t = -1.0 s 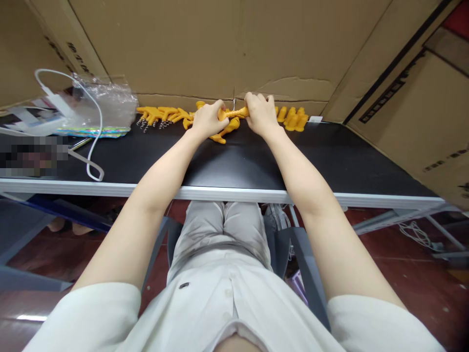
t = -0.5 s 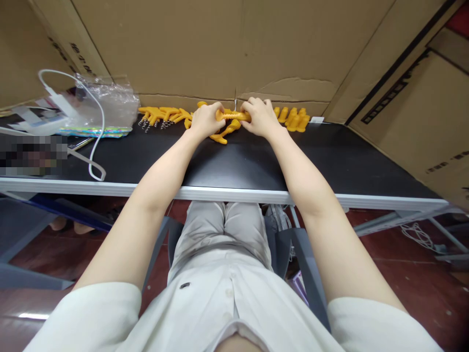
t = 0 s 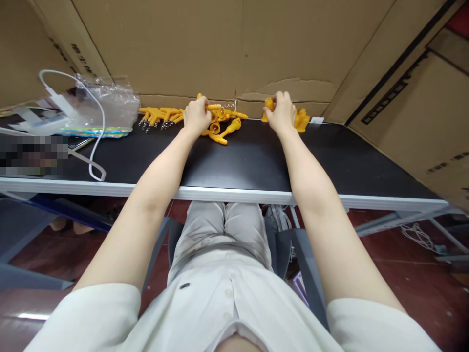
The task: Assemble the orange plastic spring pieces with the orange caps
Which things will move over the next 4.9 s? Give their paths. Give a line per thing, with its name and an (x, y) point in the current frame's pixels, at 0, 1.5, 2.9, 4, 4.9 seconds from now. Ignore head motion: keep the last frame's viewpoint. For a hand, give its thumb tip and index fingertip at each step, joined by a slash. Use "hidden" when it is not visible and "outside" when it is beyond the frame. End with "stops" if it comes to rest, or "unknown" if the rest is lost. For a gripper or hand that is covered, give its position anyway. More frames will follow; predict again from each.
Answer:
orange T-handle corkscrew: (210, 107) (168, 112) stops
orange flared cap: (270, 105) (267, 116) stops
orange T-handle corkscrew: (220, 138) (220, 138) hidden (221, 116) (221, 118)
orange flared cap: (234, 125) (234, 125) (234, 122) (237, 116) (237, 118)
left hand: (209, 115)/(210, 106) (193, 111)/(181, 119) (228, 123)/(233, 119) (222, 121)/(222, 113) (223, 125)/(225, 116)
right hand: (265, 108)/(268, 101) (265, 131)/(263, 125) (234, 117)/(230, 114) (235, 121)/(233, 114) (237, 121)/(235, 118)

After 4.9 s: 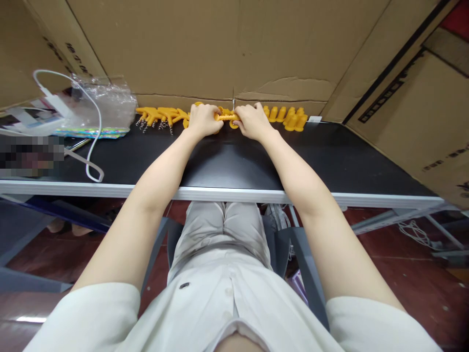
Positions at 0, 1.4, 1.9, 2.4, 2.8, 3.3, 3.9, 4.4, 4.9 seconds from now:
orange T-handle corkscrew: (219, 117) (207, 110) (189, 98) (169, 94) (167, 109) (168, 111) hidden hidden hidden
orange flared cap: (234, 117) (282, 115) stops
orange T-handle corkscrew: hidden hidden hidden hidden hidden hidden hidden (239, 121) (223, 112)
orange flared cap: hidden (234, 123) (234, 123) (234, 123) (234, 123) (234, 123) (233, 123) (250, 123) (232, 103)
left hand: (220, 125)/(223, 115) (214, 120)/(208, 117) (198, 89)/(195, 98) (190, 102)/(179, 94) (197, 117)/(174, 112) (184, 121)/(176, 115) (193, 113)/(185, 103) (214, 110)/(213, 92) (225, 123)/(227, 100)
right hand: (235, 121)/(232, 117) (273, 119)/(277, 118) (270, 129)/(272, 131) (269, 131)/(269, 125) (268, 129)/(269, 125) (267, 130)/(270, 126) (233, 134)/(228, 119) (250, 129)/(246, 120) (246, 109)/(232, 103)

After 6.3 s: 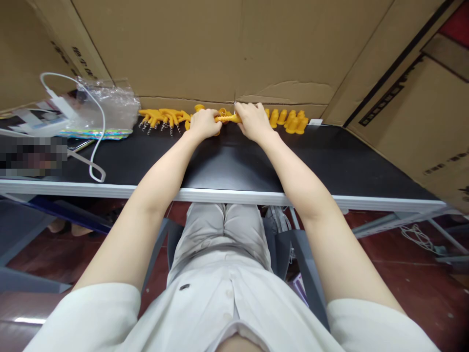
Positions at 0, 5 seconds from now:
orange T-handle corkscrew: (218, 118) (181, 115)
left hand: (218, 125)/(219, 120) (212, 126)/(204, 122)

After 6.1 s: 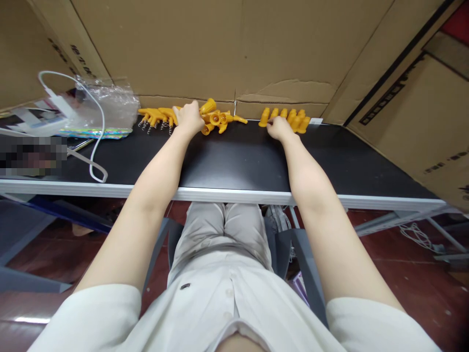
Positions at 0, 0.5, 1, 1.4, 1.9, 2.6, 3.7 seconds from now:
orange T-handle corkscrew: (196, 114) (220, 115) (220, 112) (221, 115) (223, 120) (223, 135) (216, 127)
orange flared cap: (209, 106) (236, 115) (237, 114) (237, 117) (237, 118) (236, 128) (233, 122)
left hand: (206, 122)/(203, 112) (223, 115)/(233, 113) (220, 117)/(224, 104) (221, 122)/(222, 110) (224, 126)/(222, 121) (229, 142)/(224, 146) (221, 128)/(220, 133)
right hand: (268, 126)/(267, 125) (229, 120)/(230, 114) (232, 115)/(232, 112) (235, 120)/(231, 112) (236, 118)/(234, 114) (237, 131)/(232, 128) (233, 126)/(226, 122)

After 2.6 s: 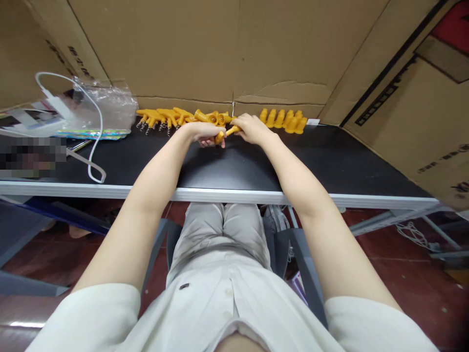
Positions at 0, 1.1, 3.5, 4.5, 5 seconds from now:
orange T-handle corkscrew: (221, 136) (214, 128) (163, 106) (173, 110) (173, 110)
orange flared cap: (234, 129) (231, 123) (261, 124) stops
left hand: (227, 143)/(223, 146) (219, 129)/(218, 133) (190, 118)/(176, 106) (203, 113)/(197, 96) (215, 126)/(217, 107)
right hand: (236, 132)/(230, 128) (231, 127)/(224, 123) (260, 127)/(265, 127) (225, 124)/(215, 112) (219, 121)/(213, 111)

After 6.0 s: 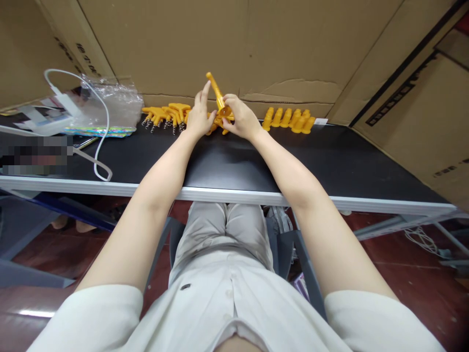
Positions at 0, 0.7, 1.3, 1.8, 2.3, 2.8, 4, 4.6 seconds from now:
orange T-handle corkscrew: (212, 81) (202, 96) (199, 97) (209, 106) (211, 117) (218, 109) (217, 121) (220, 116)
orange flared cap: (223, 107) (221, 116) (223, 107) (229, 113) (227, 115) (232, 118) stops
left hand: (219, 115)/(216, 85) (211, 105)/(211, 90) (207, 108)/(209, 100) (209, 122)/(215, 104) (212, 129)/(213, 116) (217, 123)/(221, 108) (222, 128)/(221, 123) (221, 127)/(221, 114)
right hand: (227, 118)/(218, 104) (228, 117)/(220, 112) (216, 105)/(221, 108) (224, 109)/(228, 113) (230, 115)/(230, 114) (229, 122)/(228, 119) (235, 112)/(226, 116) (236, 113)/(228, 115)

